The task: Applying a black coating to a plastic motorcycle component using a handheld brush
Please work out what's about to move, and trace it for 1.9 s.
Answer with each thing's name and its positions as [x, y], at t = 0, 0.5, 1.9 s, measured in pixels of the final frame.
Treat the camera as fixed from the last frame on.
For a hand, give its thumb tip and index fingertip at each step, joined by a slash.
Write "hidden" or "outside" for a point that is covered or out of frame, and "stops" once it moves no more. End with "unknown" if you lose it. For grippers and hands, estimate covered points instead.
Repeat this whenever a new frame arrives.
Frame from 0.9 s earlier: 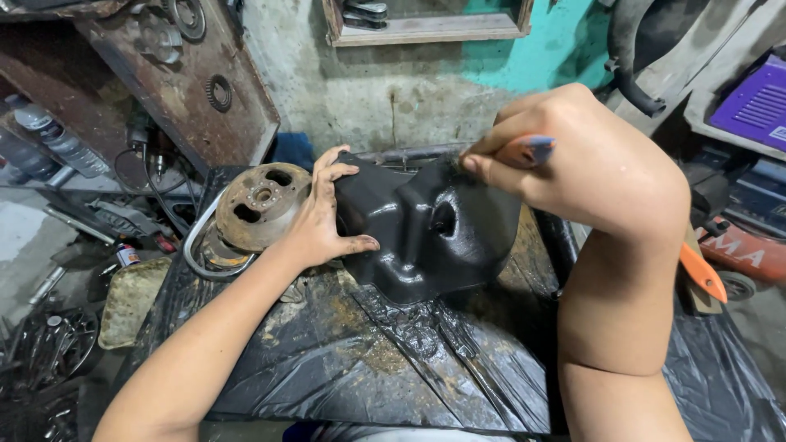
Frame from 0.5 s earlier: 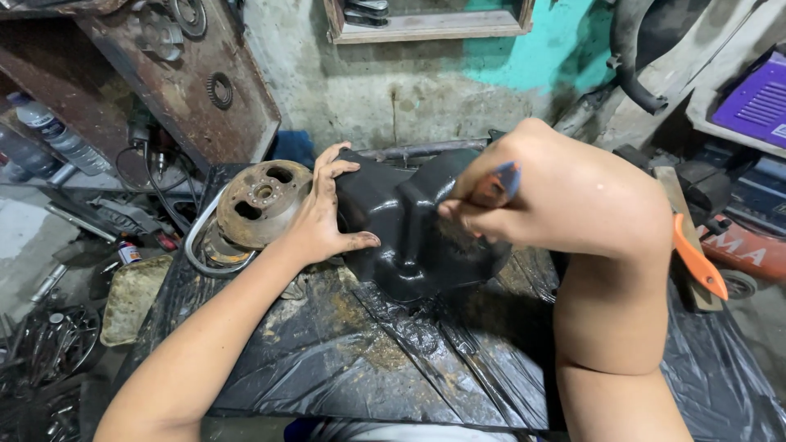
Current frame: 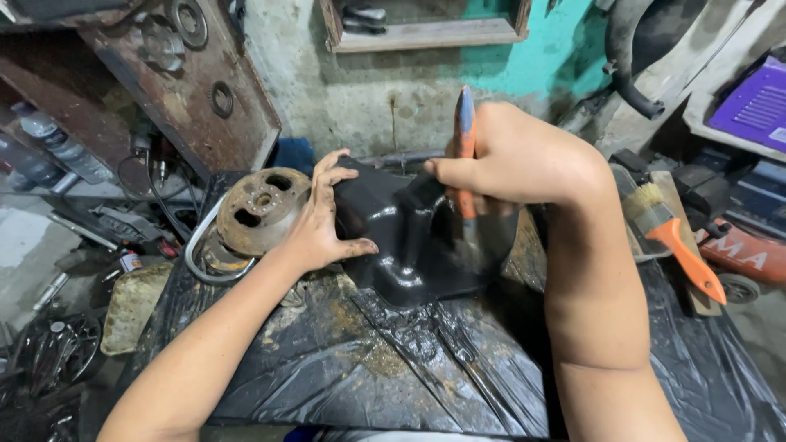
right hand: [431, 171]/[468, 220] [421, 186]/[469, 213] [423, 153]/[467, 199]

